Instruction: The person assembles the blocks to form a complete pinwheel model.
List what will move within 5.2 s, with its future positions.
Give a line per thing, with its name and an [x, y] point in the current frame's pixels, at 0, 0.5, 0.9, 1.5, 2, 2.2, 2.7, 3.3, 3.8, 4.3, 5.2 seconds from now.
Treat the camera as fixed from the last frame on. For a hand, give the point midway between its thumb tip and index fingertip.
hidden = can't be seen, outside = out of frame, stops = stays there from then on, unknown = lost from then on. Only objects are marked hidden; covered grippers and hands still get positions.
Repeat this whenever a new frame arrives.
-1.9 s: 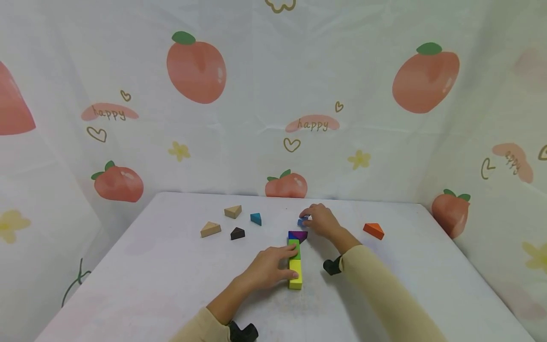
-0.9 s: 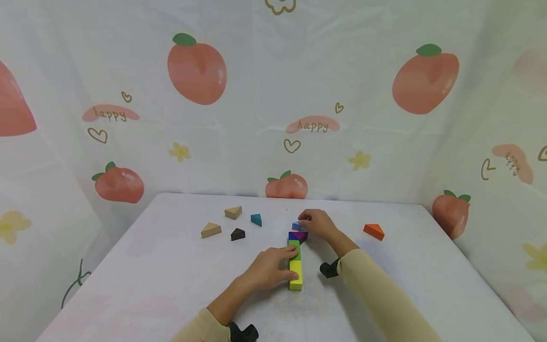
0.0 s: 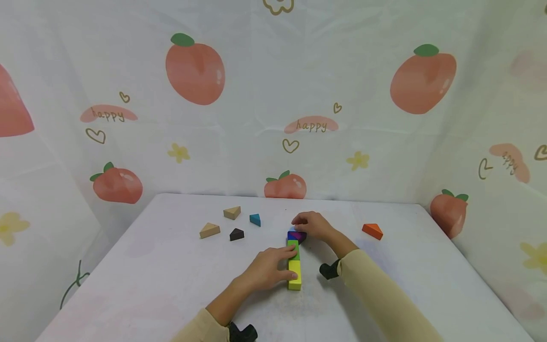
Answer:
orange triangular block: [373, 230] [373, 230] [373, 230] [373, 230] [373, 230] [373, 230] [373, 230] [366, 228] [361, 224] [345, 217] [316, 215]
right hand: [291, 228] [291, 226] [300, 216] [324, 209] [348, 211] [354, 214] [363, 225] [365, 230] [358, 226] [341, 218] [312, 216]

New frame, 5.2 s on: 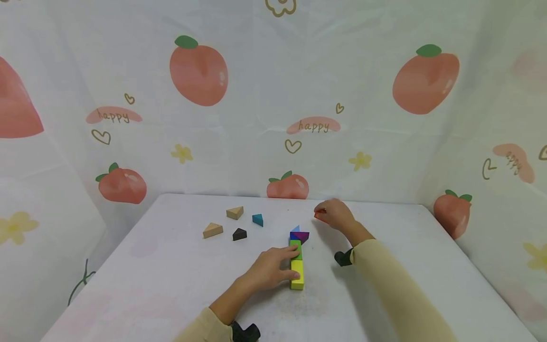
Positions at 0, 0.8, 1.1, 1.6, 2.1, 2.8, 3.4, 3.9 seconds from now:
orange triangular block: [319, 215] [305, 218] [306, 220] [308, 221] [308, 223] [301, 219] [297, 216] [296, 219]
right hand: [315, 216] [300, 220] [301, 219] [309, 222] [309, 224] [302, 222] [294, 220] [295, 217]

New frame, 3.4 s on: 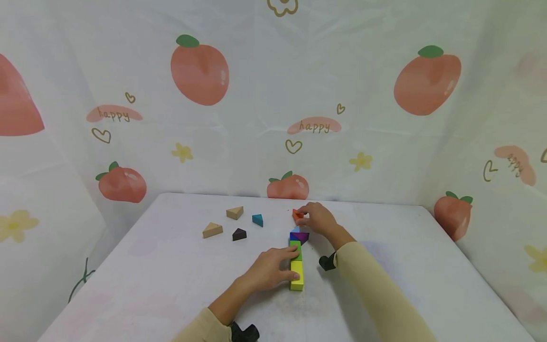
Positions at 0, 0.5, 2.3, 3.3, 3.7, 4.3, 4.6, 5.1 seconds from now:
right hand: [294, 220] [295, 217] [292, 224] [308, 217] [308, 234] [294, 260] stops

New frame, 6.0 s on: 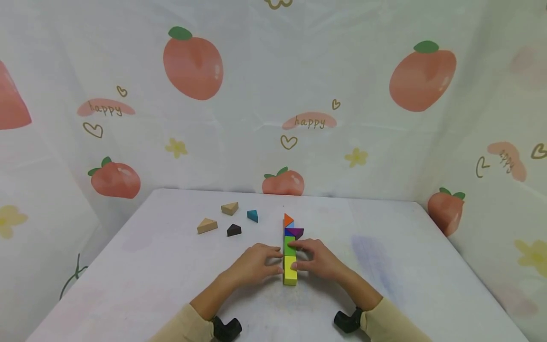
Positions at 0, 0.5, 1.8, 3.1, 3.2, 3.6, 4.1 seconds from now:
teal triangular block: [253, 216] [253, 216] [253, 214] [275, 218] [277, 220] [279, 224] [279, 224]
left hand: [281, 265] [271, 234] [255, 216] [272, 218] [274, 220] [277, 224] [274, 224]

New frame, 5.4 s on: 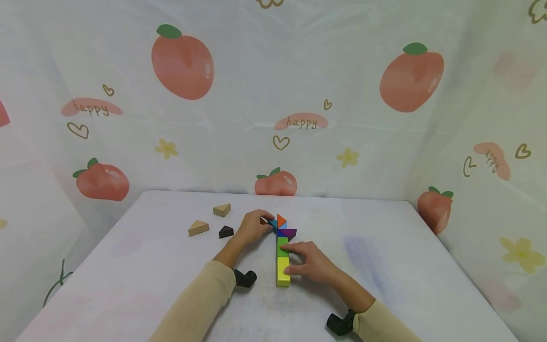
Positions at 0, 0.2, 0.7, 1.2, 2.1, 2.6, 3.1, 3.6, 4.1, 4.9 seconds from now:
natural wood triangular block: [222, 209] [222, 209] [222, 209] [222, 209] [223, 208] [224, 207] [226, 205] [236, 202] [251, 208] [260, 227]
left hand: [270, 224] [271, 224] [267, 219] [250, 206] [229, 208] [223, 209] [227, 206] [238, 205] [254, 212] [263, 232]

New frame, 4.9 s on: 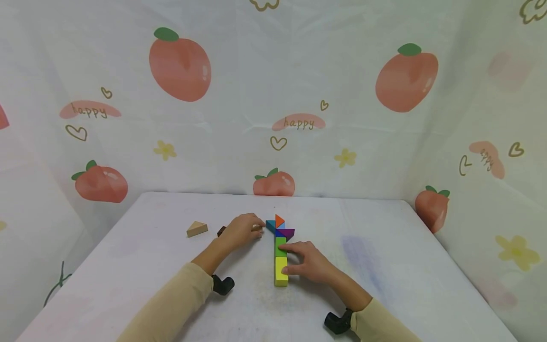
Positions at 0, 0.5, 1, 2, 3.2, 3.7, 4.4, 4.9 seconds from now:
left hand: [261, 232] [257, 233] [256, 237] [263, 231] [265, 228] [265, 228] [258, 223] [238, 223]

